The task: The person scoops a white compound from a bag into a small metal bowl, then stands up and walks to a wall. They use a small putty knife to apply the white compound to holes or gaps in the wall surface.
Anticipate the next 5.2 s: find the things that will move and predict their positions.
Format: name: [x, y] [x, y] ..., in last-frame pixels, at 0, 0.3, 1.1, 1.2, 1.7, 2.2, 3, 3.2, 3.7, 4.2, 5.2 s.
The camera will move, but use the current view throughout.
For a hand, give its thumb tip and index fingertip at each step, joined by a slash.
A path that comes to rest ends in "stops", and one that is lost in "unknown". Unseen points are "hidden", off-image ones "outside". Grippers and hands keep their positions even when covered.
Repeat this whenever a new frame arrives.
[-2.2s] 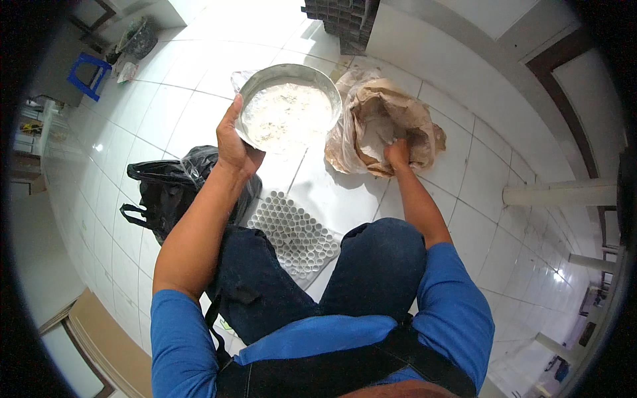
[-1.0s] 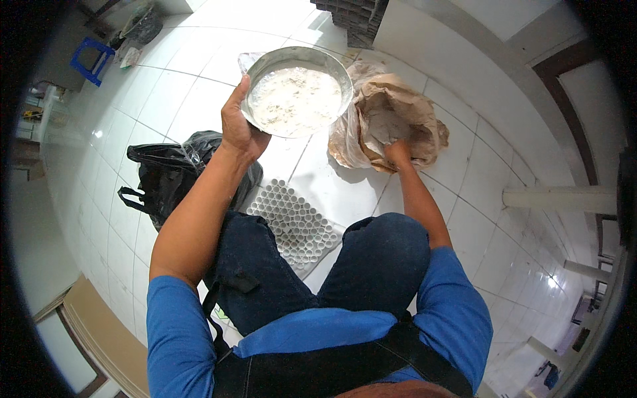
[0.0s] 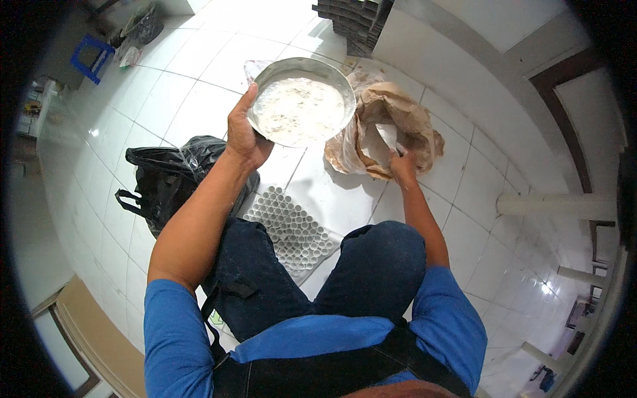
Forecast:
round metal bowl of white compound: [301, 102] [299, 104] [300, 103] [300, 104] [297, 105] [279, 90] [283, 89] [288, 106] hidden hidden hidden
small metal putty knife: [390, 138] [392, 136] [378, 79] [373, 78] [376, 73] [355, 96] [367, 93] [409, 66] hidden hidden hidden
wide red plaster-stained scraper: [253, 70] [250, 73] [251, 68] [251, 68] [245, 73] [221, 77] [232, 64] [228, 68] hidden hidden hidden
left hand: [254, 83]/[282, 78] [253, 86]/[281, 81] [254, 81]/[287, 79] [255, 82]/[289, 81] [252, 86]/[281, 82] [235, 83]/[258, 77] [233, 86]/[260, 82] [228, 96]/[258, 95] unknown
right hand: [390, 150]/[397, 148] [397, 153]/[399, 145] [399, 103]/[392, 74] [395, 101]/[386, 73] [396, 104]/[395, 73] [380, 124]/[368, 102] [395, 123]/[386, 94] [430, 103]/[424, 66] unknown

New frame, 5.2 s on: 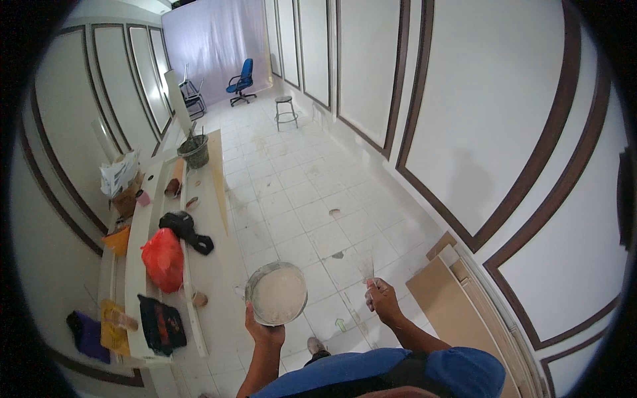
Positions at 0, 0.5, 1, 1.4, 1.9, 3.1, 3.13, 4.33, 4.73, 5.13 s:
round metal bowl of white compound: [277, 294] [277, 230] [280, 168] [283, 132] [287, 102] [269, 83] [269, 83] [272, 75] [275, 72] [278, 72]
small metal putty knife: [368, 275] [359, 211] [330, 153] [321, 133] [312, 119] hidden hidden hidden [284, 83] [298, 93]
wide red plaster-stained scraper: [242, 292] [249, 225] [258, 167] [267, 128] [276, 97] [269, 78] [269, 78] [277, 69] [279, 67] [282, 67]
left hand: [247, 302]/[259, 286] [251, 237]/[263, 227] [261, 173]/[269, 167] [268, 134]/[276, 131] [273, 101]/[282, 101] [261, 80]/[268, 82] [261, 80]/[267, 82] [267, 70]/[273, 73] [269, 67]/[275, 70] [273, 67]/[278, 70]
right hand: [367, 282]/[364, 286] [360, 215]/[356, 217] [333, 154]/[330, 156] [324, 134]/[322, 137] [315, 118]/[311, 120] [275, 92]/[273, 95] [275, 92]/[272, 94] [277, 78]/[276, 80] [284, 82]/[283, 84] [300, 91]/[299, 94]

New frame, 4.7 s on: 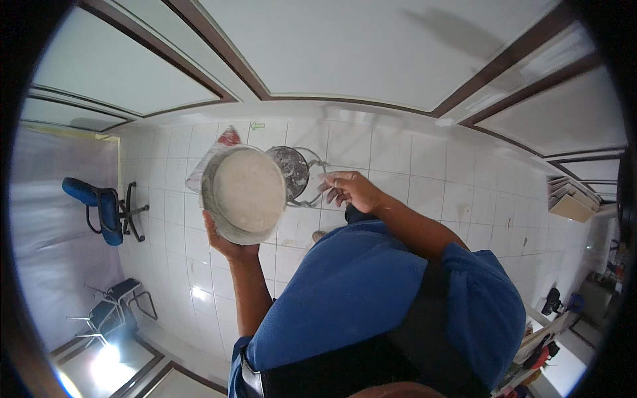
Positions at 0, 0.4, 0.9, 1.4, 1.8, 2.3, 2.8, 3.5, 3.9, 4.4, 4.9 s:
round metal bowl of white compound: [244, 194] [247, 174] [255, 136] [248, 140] [268, 176] [292, 197] [301, 192] [361, 187] [368, 156] [302, 141] [279, 132]
small metal putty knife: [324, 179] [372, 153] [381, 157] [378, 167] [332, 191] [331, 211] [330, 230] [379, 219] hidden hidden hidden
wide red plaster-stained scraper: [212, 155] [215, 141] [228, 99] [225, 107] [262, 149] [288, 176] [297, 167] [359, 157] [368, 118] [305, 92] [281, 87]
left hand: [204, 213]/[220, 183] [207, 192]/[221, 168] [211, 146]/[231, 125] [210, 141]/[226, 130] [244, 174]/[255, 169] [270, 198]/[278, 196] [278, 185]/[288, 185] [341, 172]/[346, 173] [342, 138]/[352, 141] [264, 119]/[288, 122] [241, 111]/[275, 107]
right hand: [331, 180]/[320, 182] [374, 142]/[366, 146] [382, 148]/[377, 151] [378, 162]/[374, 163] [332, 185]/[331, 188] [338, 227]/[338, 230] [332, 224]/[329, 228] [380, 216]/[375, 218] [402, 174]/[394, 172] [345, 128]/[333, 123] [306, 128]/[302, 120]

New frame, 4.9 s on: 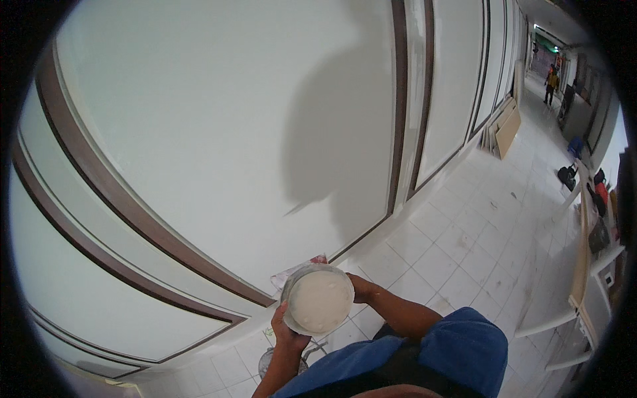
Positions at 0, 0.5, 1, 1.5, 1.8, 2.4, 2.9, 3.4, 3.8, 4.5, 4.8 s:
round metal bowl of white compound: [317, 299] [327, 286] [331, 285] [318, 289] [322, 280] [346, 245] [356, 233] [362, 239] [368, 240] [364, 236] [359, 236]
small metal putty knife: hidden hidden hidden hidden [283, 297] [306, 260] [317, 241] [322, 247] [327, 246] [324, 243] [320, 242]
wide red plaster-stained scraper: [297, 271] [303, 257] [364, 214] [395, 222] [395, 236] [410, 210] [397, 215] [391, 222] [384, 227] [382, 240] [374, 244]
left hand: [283, 302]/[300, 288] [293, 288]/[309, 275] [297, 289]/[314, 276] [286, 299]/[300, 284] [293, 287]/[304, 274] [317, 247]/[327, 240] [328, 231]/[340, 227] [331, 237]/[346, 232] [338, 237]/[352, 234] [335, 232]/[351, 230] [329, 231]/[346, 229]
right hand: [329, 288]/[320, 286] [336, 272]/[332, 272] [378, 225]/[373, 225] [418, 232]/[412, 220] [404, 234]/[397, 227] [420, 210]/[416, 201] [408, 213]/[404, 200] [401, 221]/[395, 211] [398, 229]/[387, 219] [393, 240]/[380, 233] [386, 242]/[372, 236]

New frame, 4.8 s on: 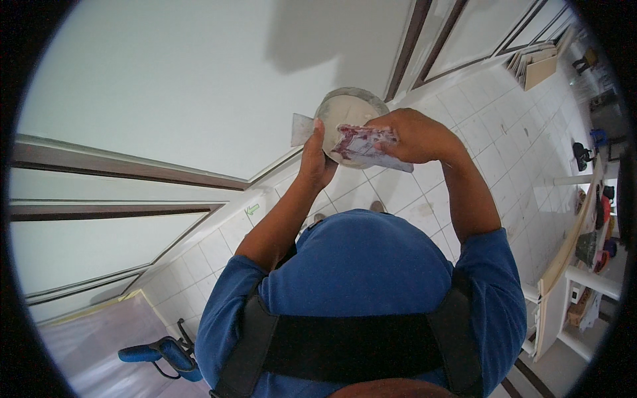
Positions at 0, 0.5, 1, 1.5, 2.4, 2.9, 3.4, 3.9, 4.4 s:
round metal bowl of white compound: [352, 127] [345, 126] [341, 128] [347, 134] [285, 146] [268, 164] [272, 164] stops
wide red plaster-stained scraper: [369, 146] [358, 140] [368, 134] [370, 152] [356, 148] [360, 138] [367, 129] [365, 127] [363, 108]
left hand: [315, 119]/[338, 114] [306, 119]/[333, 114] [305, 122]/[331, 116] [314, 128]/[336, 121] [248, 146]/[270, 133] [236, 153]/[257, 147] stops
right hand: [385, 149]/[369, 135] [371, 142]/[359, 130] [383, 138]/[371, 125] [380, 149]/[363, 135] [371, 151]/[366, 137] [362, 140]/[363, 137] [367, 131]/[367, 129] [362, 127]/[361, 126] [360, 103]/[365, 106]

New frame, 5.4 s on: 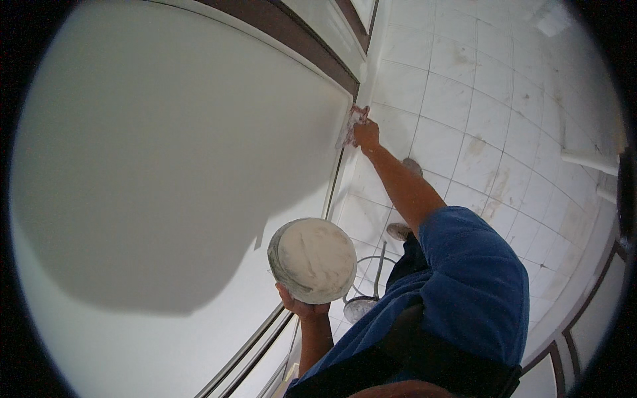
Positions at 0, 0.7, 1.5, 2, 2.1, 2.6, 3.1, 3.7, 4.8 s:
round metal bowl of white compound: [313, 261] [315, 262] [318, 263] [313, 261] [312, 261] [319, 252] [321, 250] [321, 256] [316, 254]
wide red plaster-stained scraper: [354, 124] [347, 126] [335, 118] [307, 101] [313, 117] [398, 126] [343, 259] [339, 283] [355, 243]
right hand: [352, 127]/[351, 128] [349, 126]/[347, 127] [337, 117]/[336, 121] [313, 116]/[312, 111] [316, 129]/[314, 120] [412, 131]/[410, 110] [357, 263]/[339, 243] [356, 280]/[334, 279] [355, 237]/[340, 224]

